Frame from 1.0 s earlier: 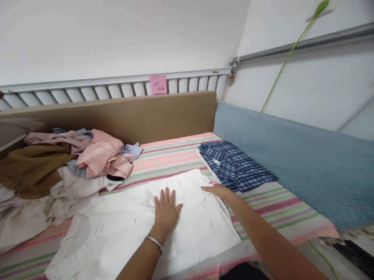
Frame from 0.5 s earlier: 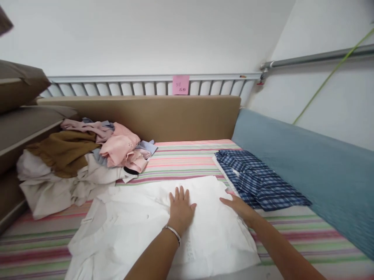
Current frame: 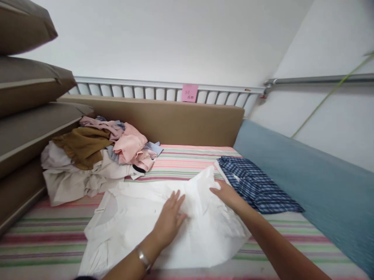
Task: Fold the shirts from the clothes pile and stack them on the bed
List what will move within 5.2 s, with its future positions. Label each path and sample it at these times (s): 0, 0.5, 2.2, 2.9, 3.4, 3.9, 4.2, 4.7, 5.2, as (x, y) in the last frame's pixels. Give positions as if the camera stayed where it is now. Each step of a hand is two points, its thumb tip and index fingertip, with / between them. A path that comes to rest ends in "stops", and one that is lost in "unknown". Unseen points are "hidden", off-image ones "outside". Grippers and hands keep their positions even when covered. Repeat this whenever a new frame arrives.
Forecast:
white shirt: (164, 224) (141, 225) (151, 227) (146, 225) (146, 225) (147, 222) (147, 221) (179, 212) (181, 219)
left hand: (185, 213)/(184, 196) (101, 242)/(102, 224) (160, 208)/(160, 198) (180, 247)/(174, 219) (109, 240)/(109, 225) (99, 227)/(95, 230) (97, 226)/(96, 224) (189, 213)/(190, 207) (178, 232)/(175, 215)
right hand: (211, 188)/(209, 183) (167, 209)/(166, 201) (204, 216)/(197, 218) (159, 196)/(161, 187) (160, 224)/(162, 207) (153, 238)/(157, 215) (154, 238)/(157, 216) unknown

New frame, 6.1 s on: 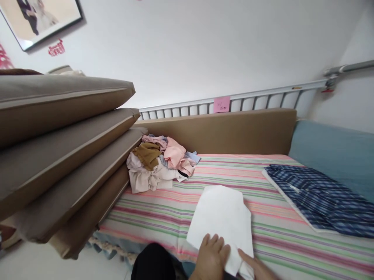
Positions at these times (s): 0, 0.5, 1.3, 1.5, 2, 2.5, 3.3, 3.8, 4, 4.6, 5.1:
white shirt: (222, 226) (219, 230) (229, 233) (227, 233) (235, 226) (226, 220) (224, 226) (227, 230) stops
left hand: (228, 255)/(231, 246) (221, 275)/(225, 268) (196, 244)/(209, 237) (201, 244)/(211, 242) (200, 195)/(201, 198) (187, 185)/(187, 186) unknown
right hand: (235, 244)/(228, 238) (241, 217)/(237, 220) (280, 248)/(275, 250) (297, 243)/(283, 226) (261, 197)/(253, 198) (238, 178)/(236, 186) (262, 234)/(263, 237) (268, 231)/(265, 221) (249, 228)/(244, 213) (246, 232)/(241, 211) (252, 228)/(251, 223)

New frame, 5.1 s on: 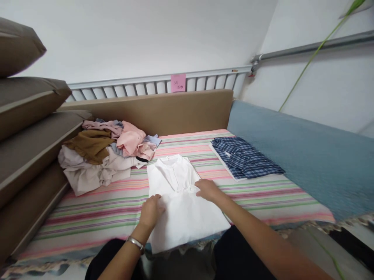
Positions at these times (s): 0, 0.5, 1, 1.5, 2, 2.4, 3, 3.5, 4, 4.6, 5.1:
white shirt: (181, 202) (181, 203) (180, 196) (177, 190) (176, 187) (176, 187) (174, 178) (175, 178) (174, 182) (176, 188) (176, 188)
left hand: (161, 207)/(161, 199) (159, 215)/(165, 216) (148, 205)/(154, 206) (155, 168)/(155, 168) (156, 162)/(156, 162) (157, 161)/(156, 158) (150, 204)/(144, 200) (152, 201)/(146, 196) (151, 200)/(146, 195) (174, 205)/(177, 194) (175, 192)/(177, 181)
right hand: (198, 194)/(197, 191) (208, 202)/(203, 203) (209, 178)/(203, 181) (182, 161)/(183, 161) (180, 155)/(180, 156) (181, 155)/(179, 151) (205, 184)/(204, 177) (202, 186)/(200, 179) (205, 192)/(202, 185) (188, 202)/(185, 191) (185, 190)/(185, 181)

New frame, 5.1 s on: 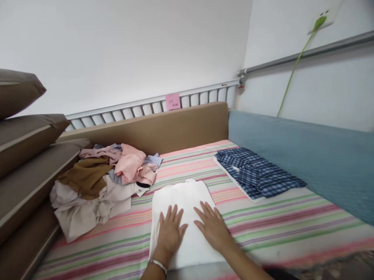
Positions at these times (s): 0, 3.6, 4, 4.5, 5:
white shirt: (186, 218) (233, 192) (263, 153) (257, 172) (256, 171)
left hand: (184, 225)/(183, 210) (208, 172)/(204, 174) (243, 130)/(240, 133) (220, 149)/(216, 151) (219, 149)/(215, 149)

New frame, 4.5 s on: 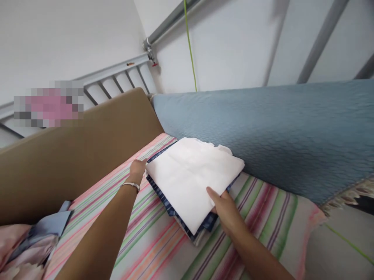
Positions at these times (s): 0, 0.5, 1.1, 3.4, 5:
white shirt: (193, 175) (190, 176) (187, 181) stops
pink eyelet shirt: (15, 250) (15, 250) hidden (45, 279) outside
left hand: (148, 160)/(146, 163) (144, 161)/(142, 162) (163, 168)/(157, 158) outside unknown
right hand: (207, 186)/(206, 180) (205, 187)/(206, 181) (230, 184)/(230, 178) outside unknown

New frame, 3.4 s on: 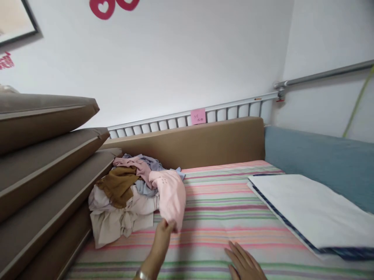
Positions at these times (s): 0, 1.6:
pink eyelet shirt: (170, 196) outside
left hand: (176, 218)/(174, 225) (155, 255)/(152, 253)
right hand: (231, 267)/(224, 250) outside

